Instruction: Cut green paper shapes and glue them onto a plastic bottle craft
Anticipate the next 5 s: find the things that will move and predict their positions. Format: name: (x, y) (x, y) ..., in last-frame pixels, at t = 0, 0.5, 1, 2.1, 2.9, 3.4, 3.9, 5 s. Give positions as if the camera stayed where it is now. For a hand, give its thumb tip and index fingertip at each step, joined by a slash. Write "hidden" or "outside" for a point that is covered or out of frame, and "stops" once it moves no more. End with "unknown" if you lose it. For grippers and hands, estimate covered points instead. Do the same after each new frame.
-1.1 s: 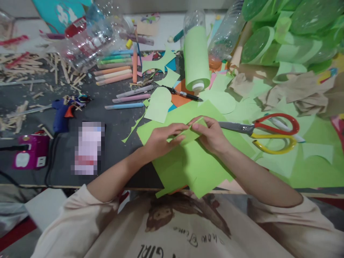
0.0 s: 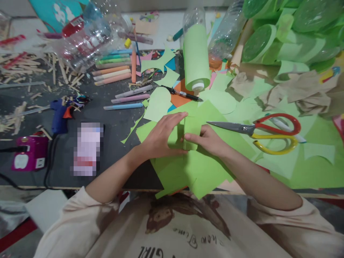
green paper piece rolled into a thin tube: (192, 133) (192, 133) (190, 133) (190, 134) (184, 134) (186, 126) (188, 127) (190, 121)
left hand: (188, 152)/(188, 113) (185, 150)/(191, 120) (187, 151)/(191, 115) (187, 152)/(192, 117) (182, 132)/(181, 125) (180, 130)/(183, 127) (182, 138)/(179, 138) (125, 110)/(127, 114)
right hand: (182, 136)/(181, 142) (178, 139)/(188, 143) (182, 137)/(181, 147) (180, 136)/(192, 146) (180, 140)/(190, 149) (192, 122)/(195, 132) (188, 130)/(189, 133) (189, 126)/(195, 128)

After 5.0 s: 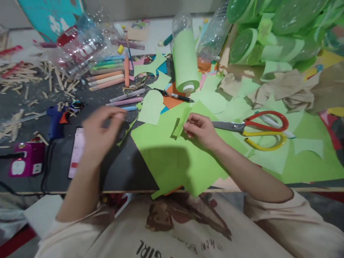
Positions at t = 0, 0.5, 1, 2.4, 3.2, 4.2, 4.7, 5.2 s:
green paper piece rolled into a thin tube: (182, 122) (183, 122) (189, 118) (189, 115) (181, 126) (182, 125) (180, 125) (179, 126)
blue hot glue gun: (58, 118) hidden hidden (152, 115) (143, 110) (67, 106) (70, 111) (70, 111)
right hand: (180, 127)/(187, 128) (179, 127)/(186, 127) (185, 121)/(193, 121) (188, 115)/(194, 119) (177, 134)/(187, 132) (178, 129)/(187, 129) (175, 131)/(184, 130) (174, 133)/(182, 131)

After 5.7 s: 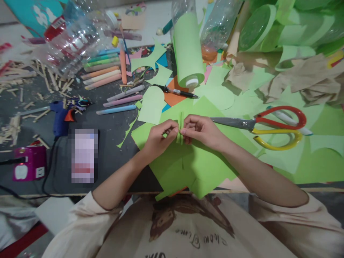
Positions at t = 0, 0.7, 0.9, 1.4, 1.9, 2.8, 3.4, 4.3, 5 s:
green paper piece rolled into a thin tube: (181, 128) (184, 125) (185, 123) (184, 122) (182, 124) (179, 126) (178, 124) (179, 127) (179, 128)
left hand: (179, 128)/(175, 136) (187, 137)/(182, 133) (187, 136)/(182, 129) (178, 129)/(175, 128) (178, 128)/(174, 130) (177, 128)/(175, 127) (176, 127)/(172, 125) (175, 128)/(176, 129) (178, 131)/(180, 130)
right hand: (175, 136)/(184, 133) (178, 130)/(186, 124) (182, 125)/(185, 121) (184, 125)/(186, 123) (183, 126)/(186, 125) (182, 129)/(179, 125) (184, 126)/(182, 122) (182, 127)/(182, 128) (181, 128)/(181, 128)

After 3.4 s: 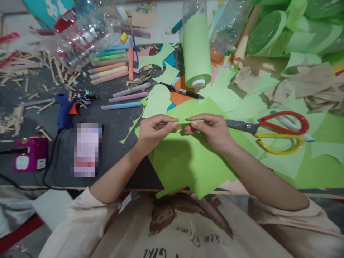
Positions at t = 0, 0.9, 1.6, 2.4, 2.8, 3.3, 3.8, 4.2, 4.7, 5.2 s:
green paper piece rolled into a thin tube: (184, 123) (183, 126) (184, 127) (173, 110) (171, 110) (183, 117) (189, 110) stops
small green paper rectangle: (172, 151) (172, 151) (172, 151) (172, 151) (172, 151) (172, 151) (172, 151) (183, 138) (181, 138) (180, 144)
left hand: (182, 125)/(177, 123) (179, 126)/(180, 127) (182, 130)/(184, 129) (169, 115)/(173, 103) (161, 111)/(159, 94) (174, 121)/(170, 98) (157, 106)/(159, 96) (165, 114)/(164, 96) (175, 123)/(178, 124) (175, 129)/(185, 131)
right hand: (190, 124)/(187, 120) (188, 126)/(187, 126) (187, 127)/(185, 127) (175, 142)/(178, 138) (178, 142)/(178, 136) (182, 131)/(177, 116) (177, 135)/(183, 134) (186, 125)/(191, 126) (188, 124)/(190, 123) (187, 128)/(186, 131)

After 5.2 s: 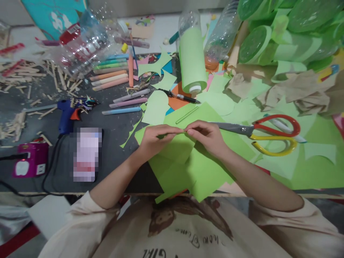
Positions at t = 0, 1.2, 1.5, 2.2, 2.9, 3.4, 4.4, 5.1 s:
left hand: (174, 133)/(183, 135) (180, 132)/(181, 131) (178, 130)/(178, 134) (179, 133)/(179, 136) (176, 130)/(176, 126) (174, 128)/(175, 127) (178, 130)/(179, 131) (176, 127)/(177, 127)
right hand: (185, 132)/(184, 135) (183, 131)/(184, 132) (183, 134)/(182, 134) (182, 136)/(180, 136) (186, 129)/(185, 128) (186, 129)/(184, 128) (181, 132)/(182, 135) (183, 130)/(184, 130)

